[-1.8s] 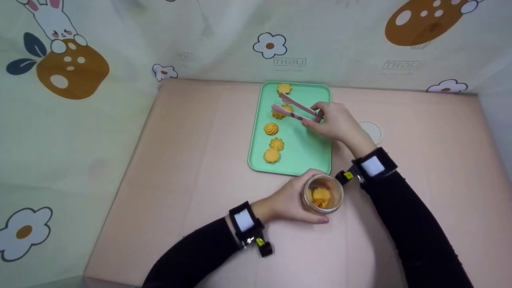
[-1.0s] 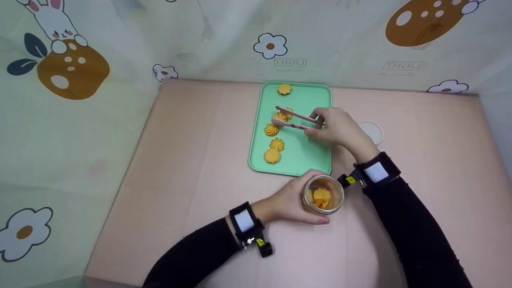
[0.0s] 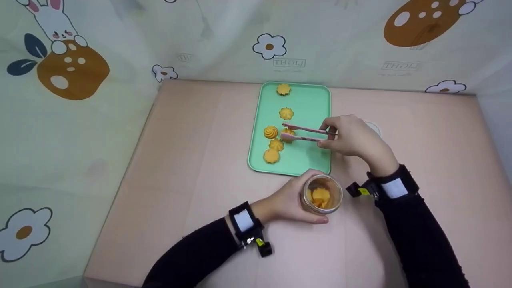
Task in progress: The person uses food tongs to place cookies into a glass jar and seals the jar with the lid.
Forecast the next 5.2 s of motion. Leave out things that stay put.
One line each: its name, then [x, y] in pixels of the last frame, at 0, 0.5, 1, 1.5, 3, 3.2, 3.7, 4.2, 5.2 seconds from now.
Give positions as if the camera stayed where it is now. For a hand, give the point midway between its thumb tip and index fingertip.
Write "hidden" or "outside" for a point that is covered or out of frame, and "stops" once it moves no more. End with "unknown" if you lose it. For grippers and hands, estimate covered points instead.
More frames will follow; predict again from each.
pink food tongs: [309, 134] [312, 143] [315, 146] [314, 147] [311, 148] [311, 147] [313, 146] [319, 143] [317, 152]
ridged flower-shaped cookie: [288, 134] [292, 144] [293, 147] [293, 147] [291, 143] [291, 143] [293, 142] [299, 140] [284, 163]
right hand: [317, 142] [321, 151] [324, 152] [324, 155] [319, 155] [319, 155] [321, 154] [329, 151] [327, 159]

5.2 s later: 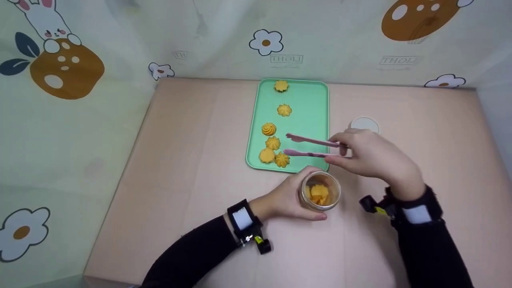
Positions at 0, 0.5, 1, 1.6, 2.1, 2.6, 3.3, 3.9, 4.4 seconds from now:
pink food tongs: [315, 149] [310, 153] [330, 134] [325, 136] [327, 137] [330, 133] [320, 136] [315, 130] [319, 131]
ridged flower-shaped cookie: [282, 160] [287, 154] [306, 133] [307, 132] [308, 132] [299, 133] stops
right hand: [325, 156] [317, 158] [337, 143] [333, 147] [335, 148] [339, 144] [328, 144] [326, 138] [330, 139]

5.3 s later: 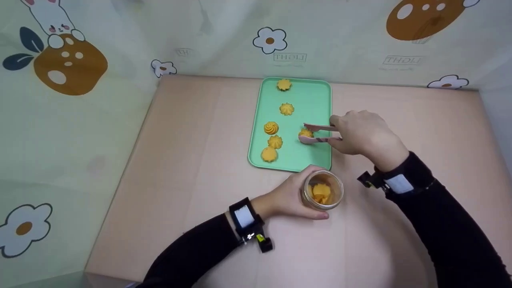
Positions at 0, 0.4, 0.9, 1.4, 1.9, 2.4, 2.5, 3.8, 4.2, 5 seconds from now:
pink food tongs: [323, 134] [323, 133] [326, 131] [340, 127] [371, 173] [366, 192] [366, 191] [289, 125] [289, 126] [304, 129]
ridged flower-shaped cookie: [306, 135] [306, 134] [308, 133] [314, 124] [324, 166] [320, 191] [316, 188] stops
spiral swirl cookie: [271, 127] [271, 127] [271, 127] [271, 127] [271, 127] [271, 127] [271, 127] [271, 127] [271, 126] [284, 129]
right hand: [330, 140] [331, 139] [334, 137] [349, 134] [381, 181] [373, 198] [374, 196] [291, 129] [291, 129] [308, 134]

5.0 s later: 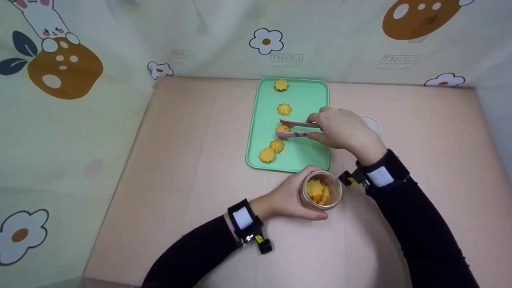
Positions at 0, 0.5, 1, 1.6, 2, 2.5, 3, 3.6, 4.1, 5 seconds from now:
pink food tongs: [302, 130] [335, 132] [363, 174] [364, 192] [366, 192] [363, 179] [331, 147] [302, 142] [300, 145] [314, 142]
spiral swirl cookie: [282, 130] [304, 129] [321, 168] [322, 188] [317, 191] stops
ridged flower-shaped cookie: [277, 146] [277, 146] [277, 146] [277, 146] [277, 146] [277, 146] [277, 146] [277, 146] [276, 145] [292, 141]
right hand: [306, 134] [342, 139] [373, 184] [373, 199] [375, 199] [376, 188] [340, 154] [309, 148] [305, 150] [321, 147]

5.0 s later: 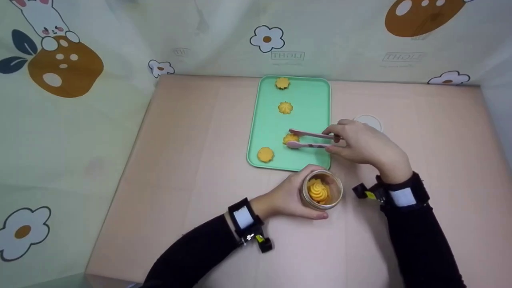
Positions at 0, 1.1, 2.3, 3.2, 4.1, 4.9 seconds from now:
pink food tongs: [314, 141] [324, 138] [324, 147] [341, 141] [365, 188] [364, 188]
ridged flower-shaped cookie: [291, 140] [298, 139] [303, 147] [310, 135] [320, 185] [319, 191]
right hand: [322, 146] [331, 143] [330, 153] [349, 149] [375, 197] [373, 196]

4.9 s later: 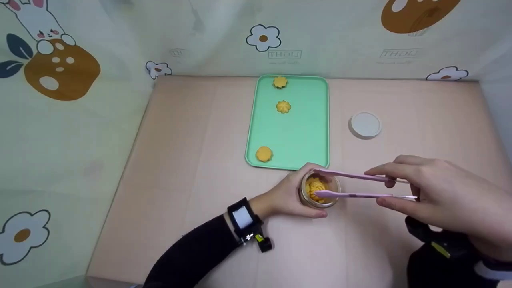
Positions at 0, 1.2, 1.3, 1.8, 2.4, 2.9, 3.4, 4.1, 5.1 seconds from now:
pink food tongs: [362, 186] [288, 142] [286, 140] [286, 147] [289, 151] [300, 145] [318, 139] [346, 140] [368, 181]
flat scalloped cookie: [264, 154] [264, 154] [264, 154] [264, 154] [263, 157] [271, 153] [283, 143] [304, 138] [318, 187]
right hand: [371, 194] [293, 146] [291, 145] [292, 150] [293, 154] [306, 149] [323, 144] [360, 149] [381, 190]

